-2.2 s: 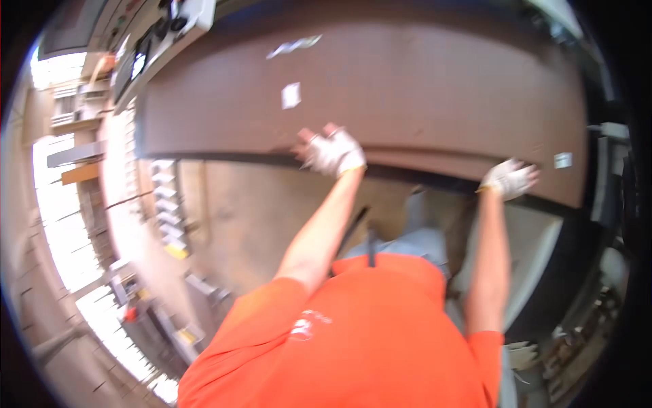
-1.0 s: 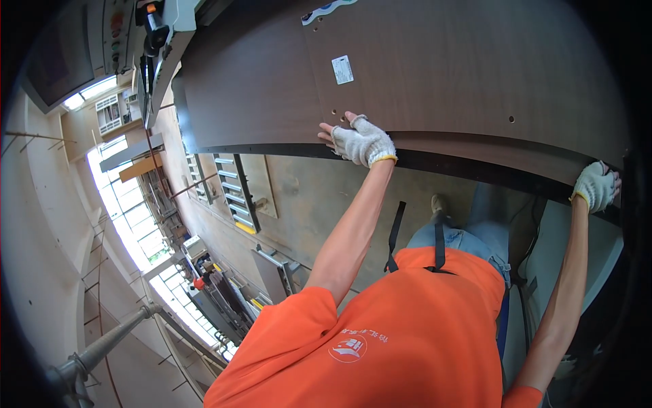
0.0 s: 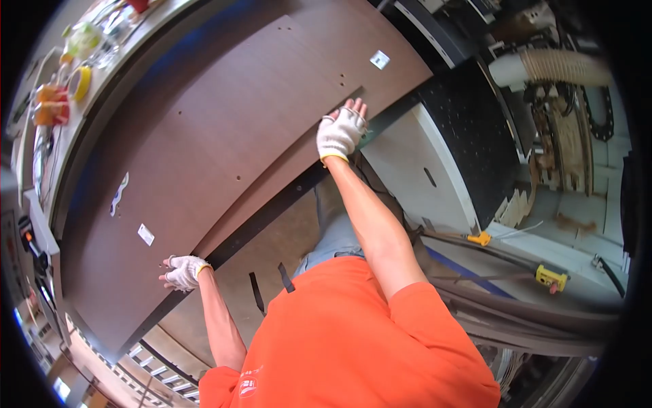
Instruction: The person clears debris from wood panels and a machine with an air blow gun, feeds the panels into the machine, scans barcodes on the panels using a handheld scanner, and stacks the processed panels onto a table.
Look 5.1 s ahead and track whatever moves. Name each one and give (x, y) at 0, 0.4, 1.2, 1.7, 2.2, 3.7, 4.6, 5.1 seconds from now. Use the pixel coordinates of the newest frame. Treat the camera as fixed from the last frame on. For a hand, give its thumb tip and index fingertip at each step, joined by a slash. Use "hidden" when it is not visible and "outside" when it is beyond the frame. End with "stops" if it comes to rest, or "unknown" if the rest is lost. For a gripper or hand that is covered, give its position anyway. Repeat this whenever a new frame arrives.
brown wood panel with wavy sticker: (224, 143) (217, 137) (186, 189) (205, 330) (273, 406) (393, 382) (410, 378) (405, 371)
left hand: (164, 262)/(161, 280) (165, 262)/(160, 278) (176, 296)/(185, 308) (237, 395)/(249, 387) (330, 407)/(327, 403) (380, 374)/(372, 372) (400, 376)/(397, 372) (397, 377)/(396, 372)
right hand: (336, 112)/(350, 100) (336, 113)/(350, 100) (263, 46)/(289, 33) (160, 201)/(177, 184) (190, 388)/(187, 373) (400, 388)/(400, 389) (406, 385)/(410, 385) (401, 399)/(398, 396)

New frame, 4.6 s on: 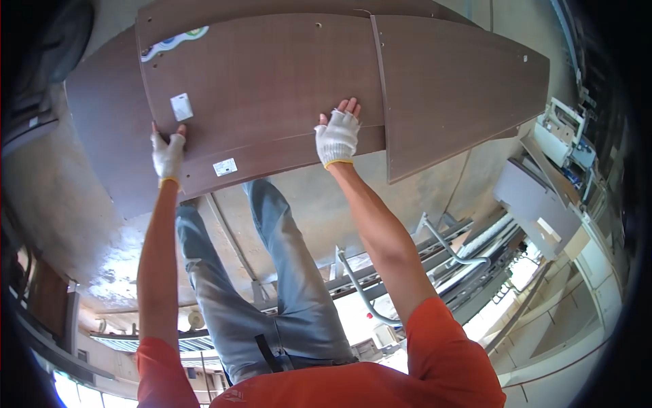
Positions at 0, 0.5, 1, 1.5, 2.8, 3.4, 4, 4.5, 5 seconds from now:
brown wood panel with wavy sticker: (265, 82) (272, 80) (298, 79) (298, 79) hidden hidden hidden hidden hidden
large plain brown wood panel: (464, 87) (441, 92) (429, 91) (368, 87) (413, 71) stops
left hand: (179, 128)/(154, 128) (186, 135)/(155, 133) (358, 113)/(341, 99) (238, 96)/(224, 101) (170, 340)/(161, 341) (306, 362)/(305, 358) (207, 377)/(209, 373) (146, 371)/(147, 366) (95, 356)/(95, 353)
right hand: (318, 117)/(343, 101) (417, 163)/(403, 158) (411, 165)/(392, 166) (347, 170)/(324, 172) (215, 353)/(210, 347) (184, 376)/(185, 371) (188, 357)/(190, 357) (73, 358)/(75, 358) (63, 334)/(65, 331)

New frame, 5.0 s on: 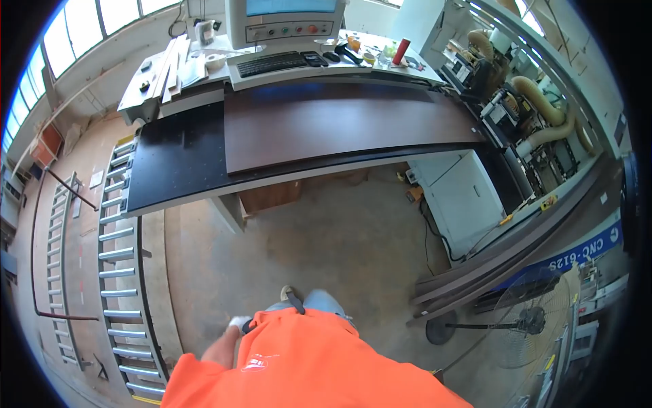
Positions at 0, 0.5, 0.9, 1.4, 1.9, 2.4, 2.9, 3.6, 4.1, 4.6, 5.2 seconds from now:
black handheld barcode scanner: (346, 53) (346, 53) (346, 53) (345, 51) (254, 105) (236, 379) outside hidden hidden hidden hidden
left hand: (250, 324)/(249, 322) (238, 212)/(240, 218) (267, 249)/(271, 256) (272, 246)/(279, 253) (252, 243)/(257, 240) (264, 390)/(255, 384) outside unknown
right hand: (354, 343)/(353, 346) (371, 195)/(367, 200) (368, 52)/(369, 52) (348, 52)/(350, 45) (269, 120)/(265, 117) (257, 379)/(246, 380) outside unknown

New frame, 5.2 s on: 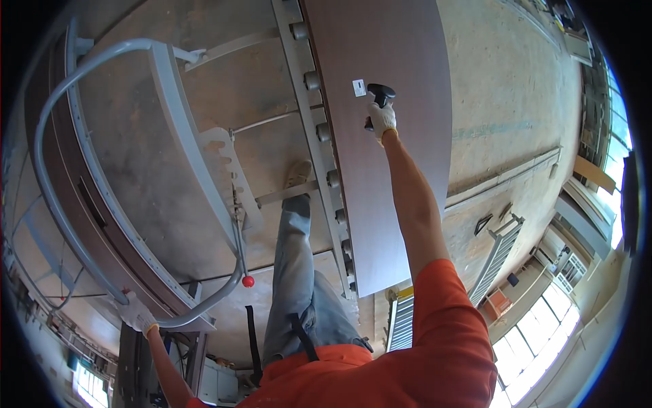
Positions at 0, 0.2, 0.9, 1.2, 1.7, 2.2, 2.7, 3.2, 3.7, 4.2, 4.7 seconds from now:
black handheld barcode scanner: (380, 101) (381, 113) hidden hidden hidden (406, 392) (361, 400) (337, 402) outside outside outside
left hand: (127, 291)/(124, 291) (123, 291)/(118, 294) (417, 380)/(412, 374) (362, 386)/(358, 375) (314, 376)/(305, 373) (399, 394)/(398, 391) (348, 385)/(347, 381) (334, 402)/(334, 401) outside outside outside
right hand: (371, 105)/(374, 104) (371, 115)/(372, 118) (394, 402)/(412, 387) outside outside outside outside outside outside outside outside

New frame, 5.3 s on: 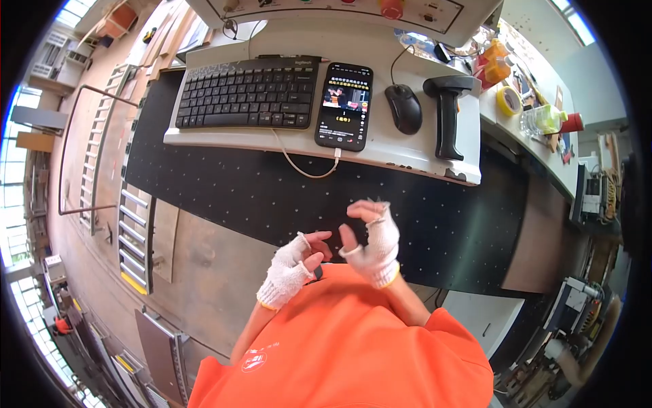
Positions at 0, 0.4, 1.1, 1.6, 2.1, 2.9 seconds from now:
left hand: (320, 252)/(328, 234) (261, 207)/(270, 225) (258, 203)/(271, 225) stops
right hand: (348, 220)/(357, 206) (366, 130)/(364, 110) (375, 125)/(368, 115) (382, 122)/(369, 116) (380, 125)/(369, 113) (372, 122)/(377, 123)

